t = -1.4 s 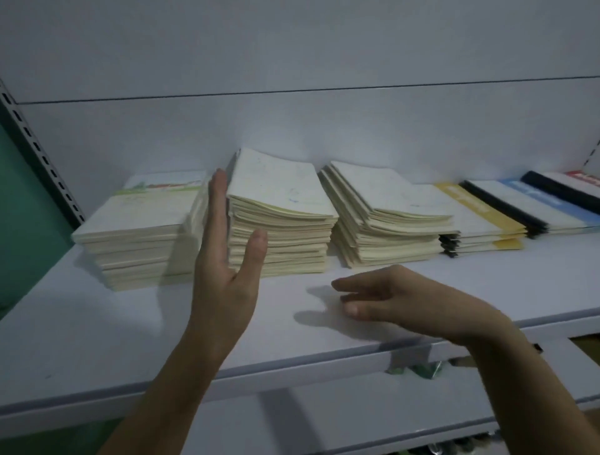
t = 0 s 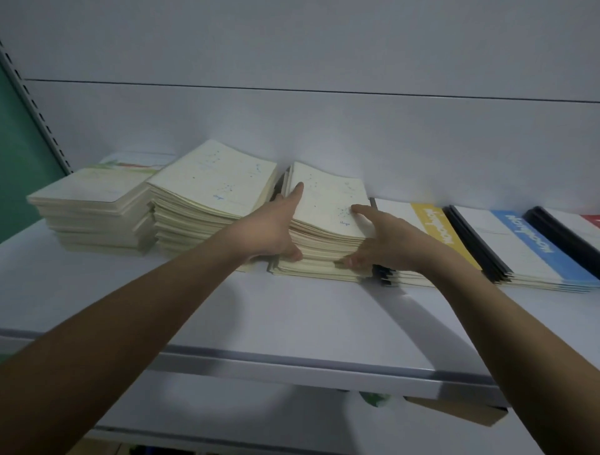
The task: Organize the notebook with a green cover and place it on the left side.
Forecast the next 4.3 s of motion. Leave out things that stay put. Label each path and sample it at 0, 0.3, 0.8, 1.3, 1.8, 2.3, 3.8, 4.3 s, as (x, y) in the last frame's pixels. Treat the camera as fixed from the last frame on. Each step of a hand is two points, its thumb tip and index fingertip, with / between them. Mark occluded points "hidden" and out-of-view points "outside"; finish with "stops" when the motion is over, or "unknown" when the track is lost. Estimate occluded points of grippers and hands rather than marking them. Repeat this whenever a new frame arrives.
stack of yellow-striped notebooks: (424, 230) (424, 230) (424, 230) (424, 230) (424, 230) (424, 230) (419, 245) (420, 243)
left hand: (302, 257)/(300, 179) (297, 259)/(313, 179) (301, 273)/(298, 186) (297, 270)/(271, 204) (289, 263)/(278, 214) (284, 260)/(281, 228) (414, 212)/(384, 200) (411, 204)/(411, 211)
right hand: (344, 261)/(350, 209) (340, 263)/(349, 214) (338, 284)/(353, 203) (344, 269)/(364, 200) (339, 262)/(361, 197) (349, 253)/(368, 202) (447, 219)/(445, 224) (448, 215)/(454, 216)

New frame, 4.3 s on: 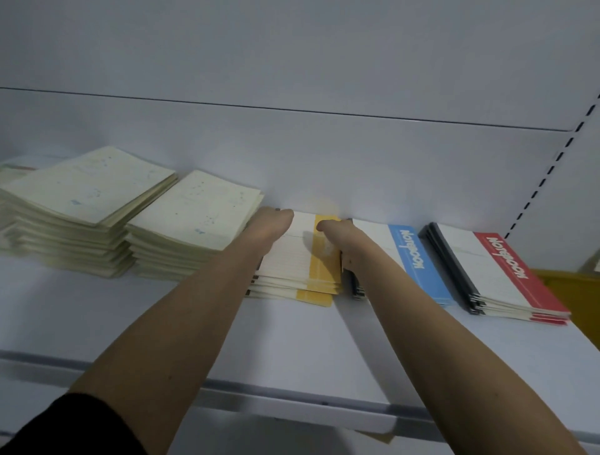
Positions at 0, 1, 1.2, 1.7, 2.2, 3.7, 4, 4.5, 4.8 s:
stack of yellow-striped notebooks: (298, 255) (298, 257) (292, 255) (295, 248) (292, 246) stops
left hand: (288, 216)/(288, 223) (297, 217)/(283, 214) (295, 260)/(291, 215) (265, 278)/(284, 244) (289, 263)/(281, 232) (378, 298)/(388, 250) (423, 257)/(382, 247) (375, 226)/(364, 232) (379, 224)/(374, 231)
right hand: (323, 228)/(331, 229) (311, 223)/(321, 221) (291, 266)/(297, 227) (317, 285)/(304, 247) (288, 257)/(310, 242) (416, 302)/(402, 274) (407, 241)/(418, 231) (403, 243)/(406, 246) (412, 239)/(418, 240)

